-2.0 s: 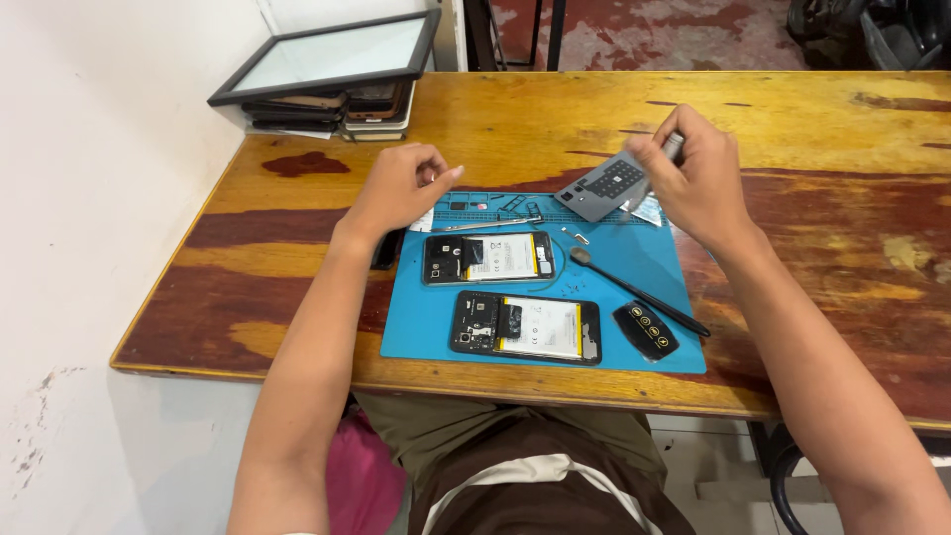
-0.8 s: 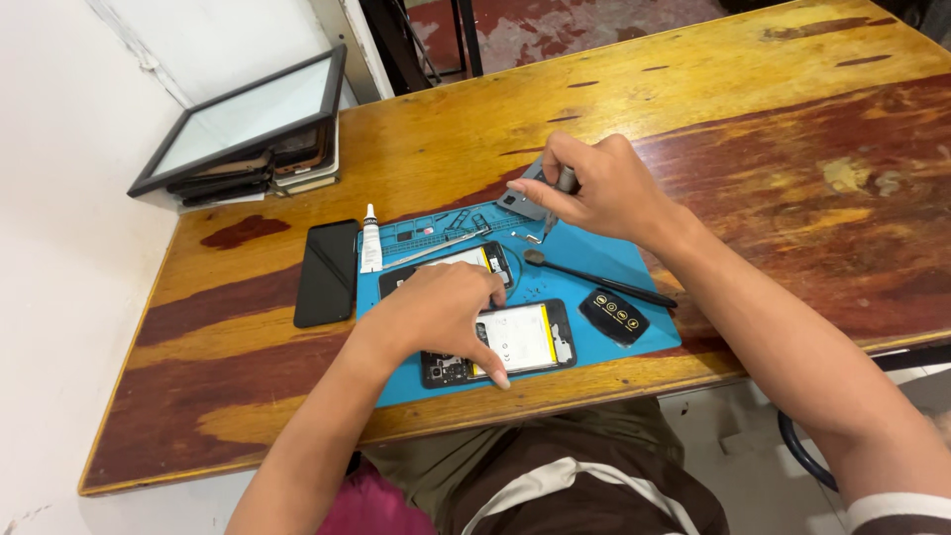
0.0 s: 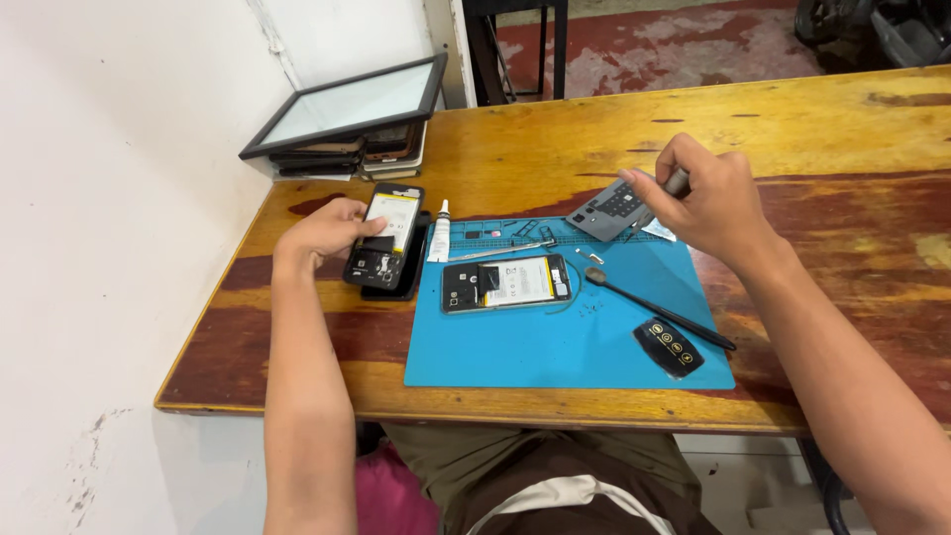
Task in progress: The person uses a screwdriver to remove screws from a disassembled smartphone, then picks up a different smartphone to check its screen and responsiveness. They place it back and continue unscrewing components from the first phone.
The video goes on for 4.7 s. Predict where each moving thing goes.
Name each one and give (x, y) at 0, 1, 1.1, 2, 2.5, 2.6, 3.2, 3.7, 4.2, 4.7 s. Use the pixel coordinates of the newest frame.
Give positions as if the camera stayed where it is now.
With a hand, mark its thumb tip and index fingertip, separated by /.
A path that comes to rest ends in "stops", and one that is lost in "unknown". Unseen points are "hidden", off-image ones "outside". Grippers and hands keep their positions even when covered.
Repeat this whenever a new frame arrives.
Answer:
gray precision screwdriver: (663, 195) (658, 197) (655, 198) (630, 208) (598, 218) (600, 217) (596, 221) (590, 198) (566, 210) (560, 220)
opened black smartphone with exposed battery and circuit board: (385, 236) (392, 254) stops
left hand: (408, 213)/(404, 224) (401, 250)/(385, 240) (401, 252)/(384, 242) (492, 277)/(488, 272) (538, 234)/(539, 253) (538, 233)/(539, 252) (542, 236)/(542, 256) (544, 236)/(546, 250) (553, 289)/(550, 253) (553, 305)/(550, 259)
right hand: (629, 179)/(665, 186) (625, 186)/(659, 187) (623, 187)/(655, 188) (595, 199)/(631, 196) (577, 204)/(609, 201) (581, 202)/(610, 202) (573, 209)/(607, 206) (571, 208)/(603, 166) (562, 225)/(578, 184) (558, 232)/(564, 192)

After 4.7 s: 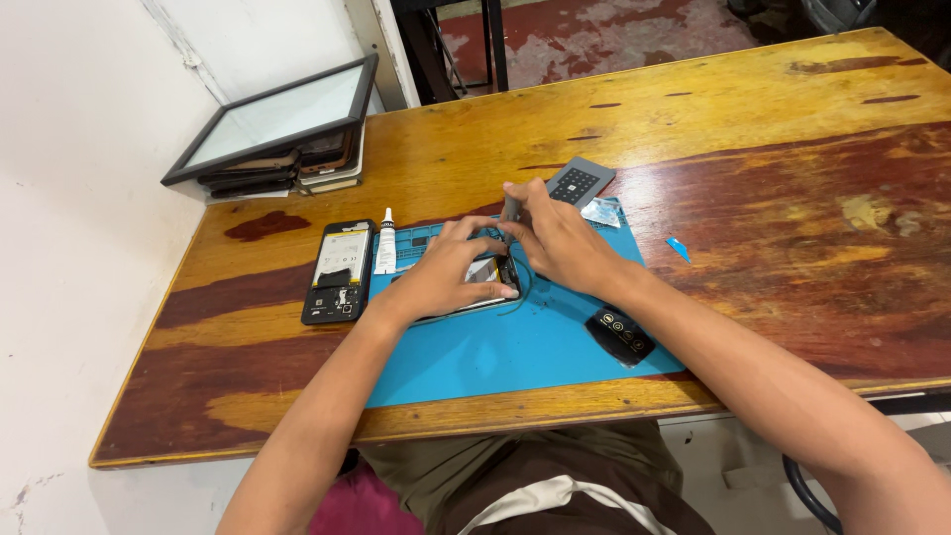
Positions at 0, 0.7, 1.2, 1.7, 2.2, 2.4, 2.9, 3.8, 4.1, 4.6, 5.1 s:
gray precision screwdriver: (510, 215) (510, 218) (510, 215) (508, 217) (498, 220) (495, 223) (529, 179) (512, 195) (519, 213) (514, 228) (509, 235)
left hand: (513, 301)/(507, 255) (512, 301)/(505, 252) (512, 299)/(504, 252) (517, 321)/(515, 308) (523, 319)/(522, 310) (526, 319)/(520, 309) (469, 224)/(470, 233) (473, 215)/(479, 234) (503, 308)/(505, 270) (508, 324)/(509, 282) (519, 314)/(518, 287)
right hand: (509, 228)/(511, 187) (498, 233)/(505, 193) (506, 216)/(522, 208) (509, 227)/(518, 200) (498, 228)/(496, 192) (495, 231)/(492, 194) (530, 181)/(561, 151) (517, 199)/(542, 174) (518, 221)/(523, 194) (513, 238)/(515, 210) (505, 247)/(506, 217)

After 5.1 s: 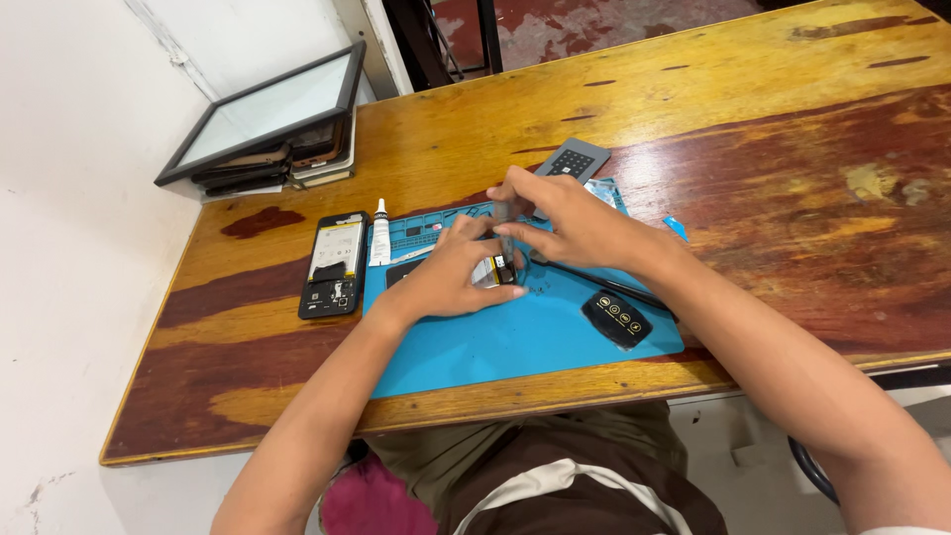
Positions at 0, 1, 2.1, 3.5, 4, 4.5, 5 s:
gray precision screwdriver: (504, 221) (526, 196) (529, 192) (516, 183) (521, 185) (506, 224) (507, 225)
left hand: (519, 300)/(517, 273) (522, 296)/(515, 280) (521, 271)/(516, 264) (480, 208)/(502, 227) (475, 227)/(481, 221) (508, 306)/(509, 271) (511, 303)/(510, 275)
right hand: (501, 234)/(501, 203) (519, 201)/(526, 169) (522, 199)/(530, 161) (517, 181)/(546, 159) (517, 182)/(540, 157) (505, 229)/(510, 198) (506, 229)/(510, 197)

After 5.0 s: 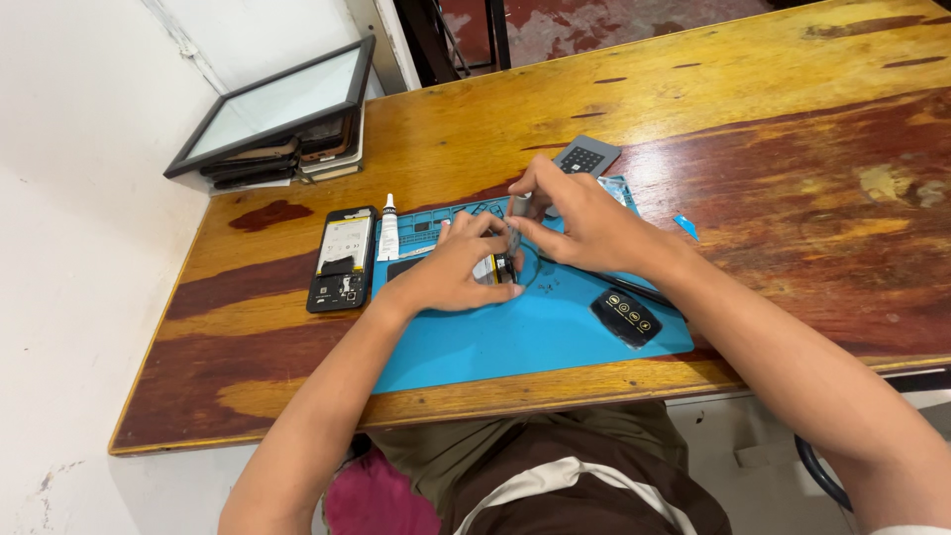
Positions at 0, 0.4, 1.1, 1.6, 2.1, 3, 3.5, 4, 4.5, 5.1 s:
gray precision screwdriver: (516, 221) (523, 210) (529, 181) (525, 182) (524, 180) (526, 179) (528, 180) (529, 205) (516, 222) (509, 233)
left hand: (518, 300)/(516, 272) (513, 272)/(510, 257) (487, 213)/(496, 224) (474, 195)/(487, 212) (472, 195)/(487, 210) (483, 205)/(494, 220) (482, 213)/(499, 203) (510, 313)/(516, 261) (516, 301)/(515, 275) (517, 302)/(515, 275)
right hand: (515, 226)/(520, 193) (518, 217)/(528, 186) (529, 180)/(552, 154) (527, 184)/(556, 157) (529, 183)/(560, 157) (529, 179)/(560, 152) (529, 180)/(555, 153) (522, 205)/(537, 177) (508, 226)/(519, 200) (504, 240)/(509, 212)

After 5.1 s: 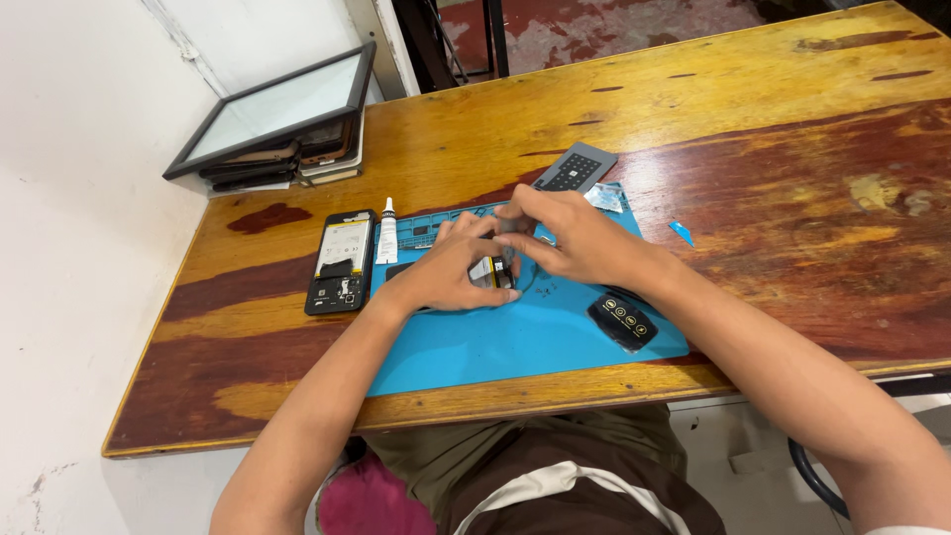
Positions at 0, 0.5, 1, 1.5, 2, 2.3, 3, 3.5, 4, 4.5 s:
gray precision screwdriver: (507, 238) (505, 240) (505, 239) (500, 226) (492, 231) (498, 221) (543, 176) (526, 187) stops
left hand: (514, 306)/(512, 280) (512, 305)/(511, 276) (514, 306)/(508, 280) (449, 231)/(429, 235) (530, 309)/(530, 302) (537, 304)/(535, 296) (483, 218)/(481, 229) (477, 202)/(485, 226) stops
right hand: (502, 245)/(507, 217) (505, 252)/(510, 230) (509, 268)/(509, 222) (496, 252)/(502, 218) (492, 255)/(492, 221) (493, 242)/(493, 196) (536, 175)/(560, 141) (523, 191)/(553, 166) stops

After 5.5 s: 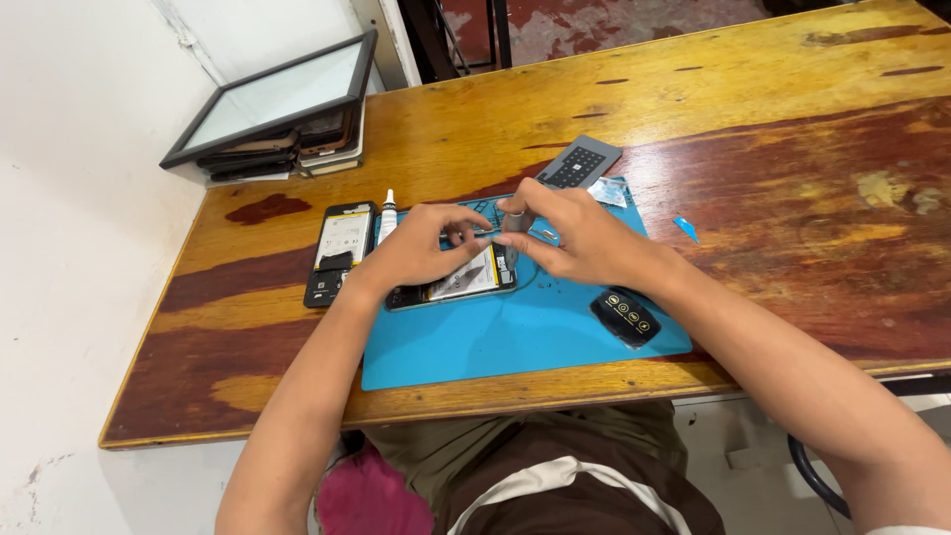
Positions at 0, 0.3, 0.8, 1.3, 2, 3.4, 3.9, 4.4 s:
gray precision screwdriver: (514, 230) (512, 234) (508, 241) (504, 247) (507, 237) (551, 148) (532, 171) (531, 174)
left hand: (486, 247)/(489, 228) (488, 252)/(489, 232) (489, 253)/(492, 232) (488, 254)/(492, 230) (491, 258)/(494, 236) (485, 196)/(488, 213) stops
right hand: (501, 245)/(509, 214) (502, 250)/(505, 215) (507, 245)/(506, 228) (510, 274)/(492, 235) (507, 260)/(498, 231) (556, 153)/(581, 127) (539, 178)/(561, 152) (535, 182)/(556, 155)

